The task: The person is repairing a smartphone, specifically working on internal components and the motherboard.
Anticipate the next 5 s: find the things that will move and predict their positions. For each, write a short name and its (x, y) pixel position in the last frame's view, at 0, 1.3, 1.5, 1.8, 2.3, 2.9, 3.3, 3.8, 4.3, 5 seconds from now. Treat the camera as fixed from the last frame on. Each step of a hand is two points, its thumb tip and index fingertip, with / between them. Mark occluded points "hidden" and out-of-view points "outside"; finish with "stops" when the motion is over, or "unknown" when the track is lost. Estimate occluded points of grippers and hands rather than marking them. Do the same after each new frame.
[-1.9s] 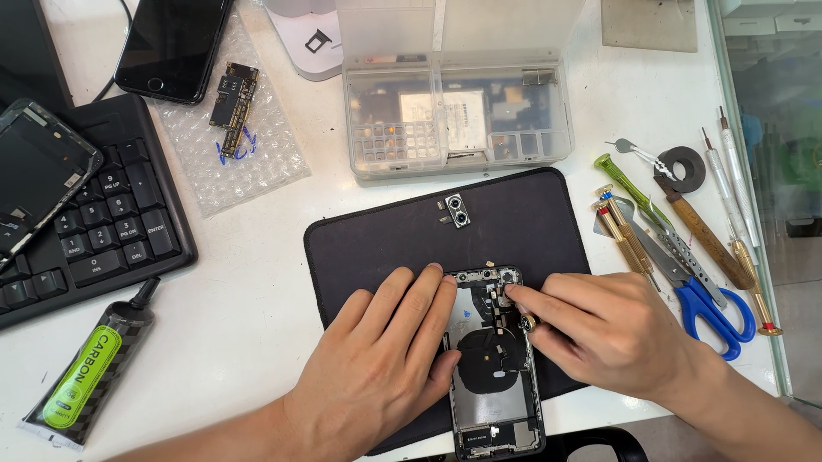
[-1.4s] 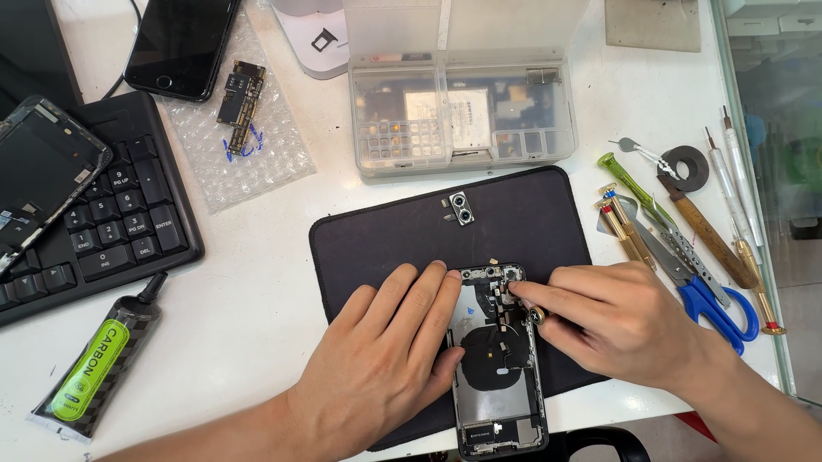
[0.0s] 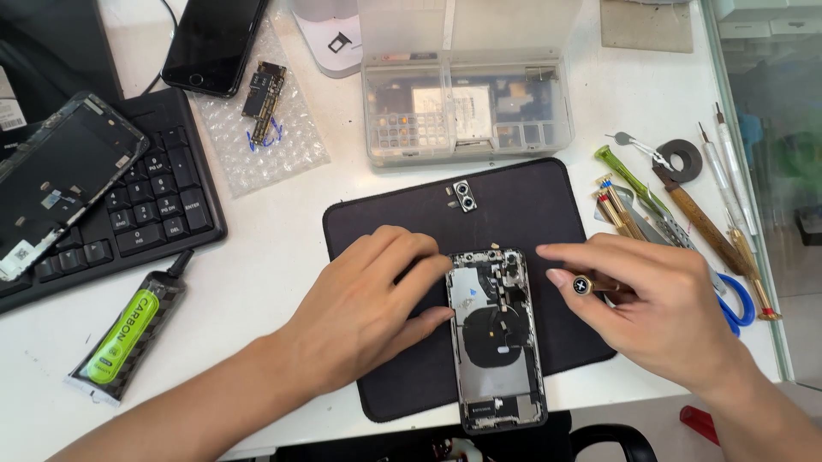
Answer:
opened smartphone chassis: (496, 340) (480, 336) (472, 324) (468, 337) stops
bronze precision screwdriver with black cap: (593, 286) (562, 232) (561, 230) (563, 231) (578, 232) hidden hidden hidden hidden hidden
dual-lens camera module: (465, 195) (465, 195) (465, 195) (465, 195) (465, 195) (465, 195) (463, 194) (454, 234) (442, 250) (444, 258)
left hand: (439, 316)/(445, 262) (416, 358)/(411, 350) (416, 365)/(406, 357) (423, 409)/(413, 392) (262, 120)/(223, 112) (370, 232)/(356, 209) (384, 259)/(377, 239) (429, 237)/(436, 219) (433, 247)/(435, 236) (409, 284)/(423, 259)
right hand: (557, 278)/(547, 247) (556, 249)/(564, 223) (556, 250)/(561, 222) (558, 250)/(562, 220) (585, 225)/(588, 192) (480, 233)/(474, 174) (465, 213)/(460, 179) (464, 241)/(466, 214) (448, 257)/(449, 229) (464, 262)/(456, 246)

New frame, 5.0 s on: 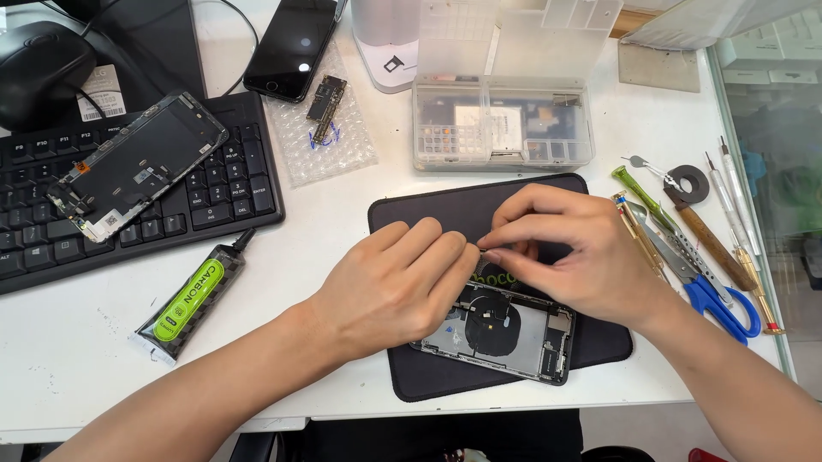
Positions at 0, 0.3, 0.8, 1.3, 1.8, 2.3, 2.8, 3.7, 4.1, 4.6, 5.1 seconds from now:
dual-lens camera module: (479, 250) (473, 260) (441, 279) (440, 282) (439, 283) (437, 281) (432, 280) (439, 284) (443, 285) (437, 282) (435, 282)
left hand: (446, 272)/(461, 248) (446, 276)/(455, 252) (410, 287)/(413, 268) (408, 299)/(407, 282) (414, 316)/(419, 287) (409, 300)/(409, 279) (402, 307)/(407, 282) (403, 312)/(418, 280) (403, 321)/(419, 284) (399, 320)/(417, 289) (403, 365)/(428, 269)
right hand: (494, 258)/(488, 242) (483, 266)/(485, 254) (462, 293)/(461, 283) (457, 301)/(456, 290) (467, 307)/(459, 292) (454, 308)/(446, 289) (439, 305)/(435, 289) (461, 294)/(446, 278) (449, 292)/(444, 271) (437, 288)/(444, 266) (419, 289)/(446, 271)

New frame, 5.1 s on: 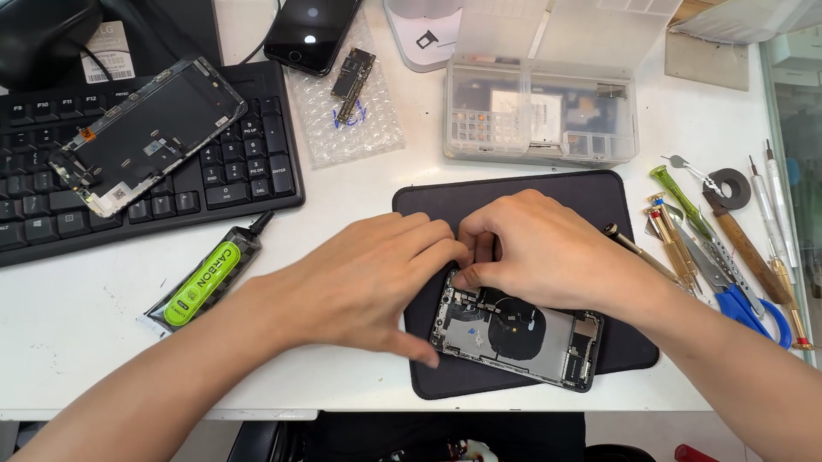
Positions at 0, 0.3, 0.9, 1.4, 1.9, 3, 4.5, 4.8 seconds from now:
opened smartphone chassis: (516, 330) (520, 330) (530, 323) (532, 318) (540, 319) (556, 318) (561, 316) (555, 304)
dual-lens camera module: (460, 277) (462, 278) (476, 285) stops
left hand: (426, 363)/(457, 264) (428, 366)/(448, 267) (454, 366)/(463, 266) (457, 364)/(458, 274) (460, 367)/(460, 275) (468, 366)/(463, 272) (478, 338)/(481, 306) (463, 353)/(476, 269)
right hand: (445, 285)/(473, 266) (455, 287)/(470, 269) (503, 330)/(490, 287) (524, 337)/(517, 318) (530, 342)/(520, 321) (561, 281)/(550, 264) (595, 307)/(596, 291) (575, 283)/(571, 267)

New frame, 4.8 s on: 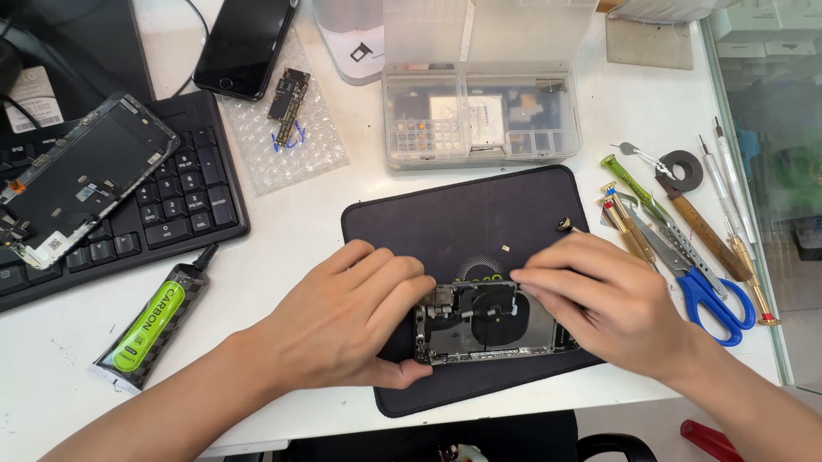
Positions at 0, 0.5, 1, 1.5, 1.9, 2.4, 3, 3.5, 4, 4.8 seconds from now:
opened smartphone chassis: (496, 320) (489, 336) (491, 356) (491, 356) (491, 356) (491, 356) (491, 356) (488, 348) stops
phone motherboard: (290, 103) (290, 103) (282, 95) (279, 99) (440, 231) (499, 299) (524, 282) (514, 304) (493, 303) (486, 301)
left hand: (420, 373)/(423, 287) (421, 381)/(411, 283) (308, 145)/(257, 144) (268, 136)/(237, 133) (397, 271)/(376, 265) (454, 337)/(443, 318) (451, 351)/(447, 301) (450, 338)/(450, 302) (451, 294)/(447, 284) (449, 304)/(444, 293)
right hand: (530, 289)/(522, 275) (535, 285)/(521, 270) (557, 268)/(546, 253) (570, 267)/(558, 254) (562, 278)/(555, 257) (526, 324)/(515, 274) (549, 302)/(543, 258) (542, 324)/(533, 280) (521, 324)/(513, 284) (510, 321)/(500, 285)

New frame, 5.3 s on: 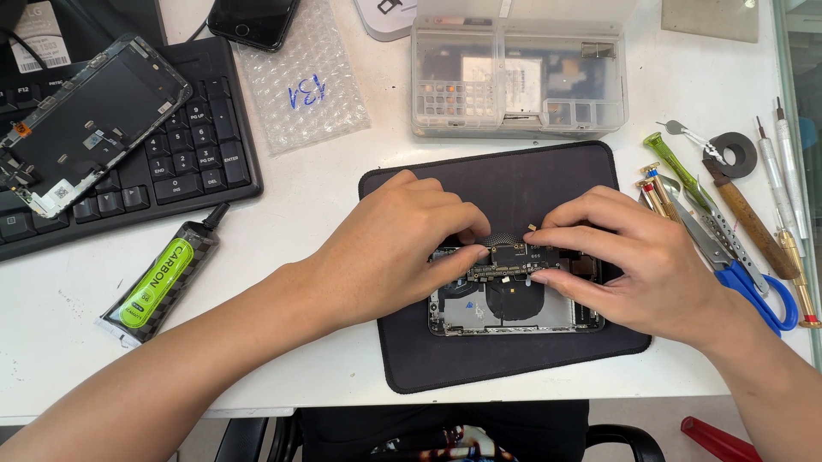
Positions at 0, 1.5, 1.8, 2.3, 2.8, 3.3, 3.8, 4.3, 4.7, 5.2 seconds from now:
phone motherboard: (516, 261) (534, 254) (532, 258) (587, 234) (572, 234) (541, 259) (530, 260) (526, 266) stops
left hand: (478, 262)/(471, 249) (513, 314)/(494, 303) (515, 325)/(495, 313) (503, 304)/(489, 303) (514, 300)/(491, 295) (512, 322)/(507, 309) (517, 346)/(521, 296) (530, 373)/(521, 308) (455, 292)/(443, 272) (454, 279)/(455, 261)
right hand: (540, 282)/(533, 240) (557, 276)/(551, 237) (553, 279)/(546, 240) (620, 263)/(614, 216) (601, 261)/(597, 213) (568, 279)/(561, 239) (554, 280)/(549, 237) (548, 285)/(545, 243) (545, 286)/(544, 247) (545, 290)/(541, 249)

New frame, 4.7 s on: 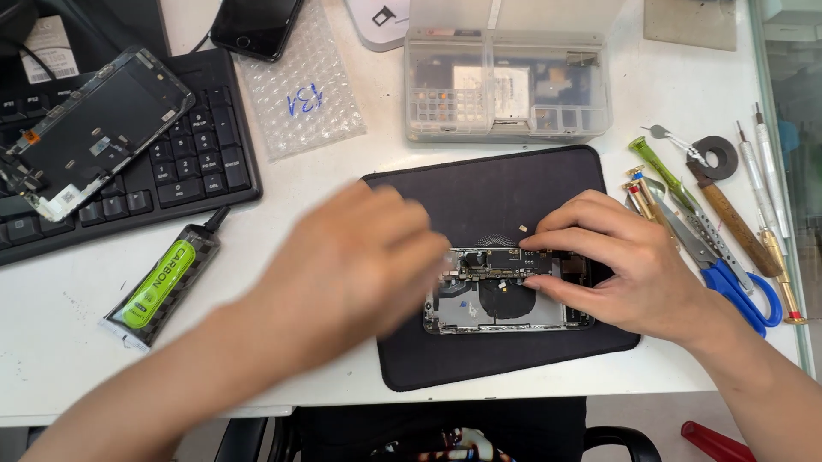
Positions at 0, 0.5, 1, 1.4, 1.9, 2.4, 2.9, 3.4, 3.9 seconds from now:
left hand: (442, 287)/(429, 268) (442, 276)/(443, 258) (444, 278)/(441, 263) (444, 277)/(444, 262) (443, 277)/(443, 262) (444, 284)/(443, 264) (447, 288)/(440, 263) (447, 281)/(448, 261) (446, 282)/(447, 260)

